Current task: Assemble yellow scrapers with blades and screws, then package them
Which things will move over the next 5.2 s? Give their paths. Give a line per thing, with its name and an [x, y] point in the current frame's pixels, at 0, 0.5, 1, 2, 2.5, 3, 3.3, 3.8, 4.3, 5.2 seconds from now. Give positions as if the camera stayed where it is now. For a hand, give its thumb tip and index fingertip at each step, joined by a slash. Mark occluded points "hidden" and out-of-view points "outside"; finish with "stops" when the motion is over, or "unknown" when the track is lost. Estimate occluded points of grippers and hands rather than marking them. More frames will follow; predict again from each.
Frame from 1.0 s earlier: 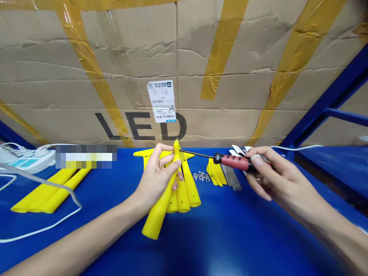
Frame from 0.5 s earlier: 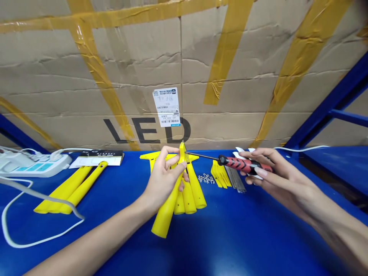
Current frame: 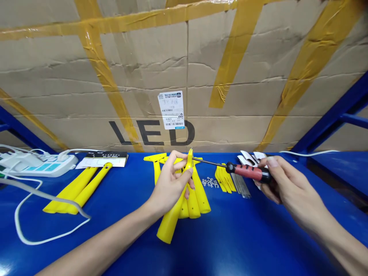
yellow plastic scraper: [178, 199] [175, 192] [172, 188] [181, 188] [215, 192] [227, 191] [218, 186] [162, 162] [169, 151] [190, 171]
red and black screwdriver: [236, 169] [235, 164] [234, 168] [253, 176] [244, 193] [244, 193] [244, 193] [244, 193] hidden hidden
black and white packaging card: hidden hidden hidden [278, 164] [278, 164] [282, 168] [288, 156] [204, 168] [195, 168] [195, 174]
left hand: [197, 167]/[187, 162] [195, 162]/[184, 158] [195, 157]/[184, 153] [201, 162]/[187, 142] [230, 166]/[226, 165] [239, 168]/[239, 165] [229, 160]/[228, 150] [168, 144]/[162, 125] [166, 142]/[139, 126] [183, 154]/[164, 135]
right hand: [265, 158]/[259, 168] [254, 172]/[251, 164] [242, 180]/[242, 169] [248, 187]/[246, 188] [266, 172]/[256, 165] [292, 183]/[268, 172] [303, 178]/[285, 166] [216, 181]/[213, 174] [203, 186]/[205, 185] [206, 183]/[209, 176]

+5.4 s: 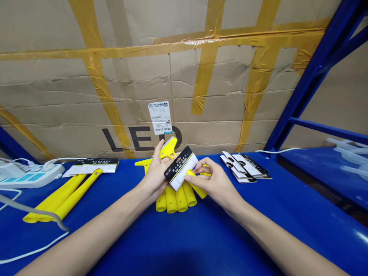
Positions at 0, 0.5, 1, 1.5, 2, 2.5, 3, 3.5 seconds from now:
yellow plastic scraper: [182, 169] [198, 176] [160, 168] [71, 168] [76, 184] [86, 188] [66, 189] [82, 193]
black and white packaging card: [181, 168] [184, 152] [158, 139] [103, 138] [91, 165] [97, 170] [92, 170] [103, 165]
left hand: [181, 156]/[164, 141] [173, 139]/[176, 130] [171, 165]/[175, 163] [100, 164]/[103, 165] [82, 184]/[87, 177] [94, 186]/[93, 175] [98, 182]/[101, 170] [150, 187]/[148, 194]
right hand: [184, 177]/[196, 170] [186, 159]/[190, 154] [163, 142]/[166, 141] [109, 138]/[124, 127] [107, 159]/[109, 160] [115, 163]/[116, 162] [117, 173]/[114, 172] [180, 174]/[181, 177]

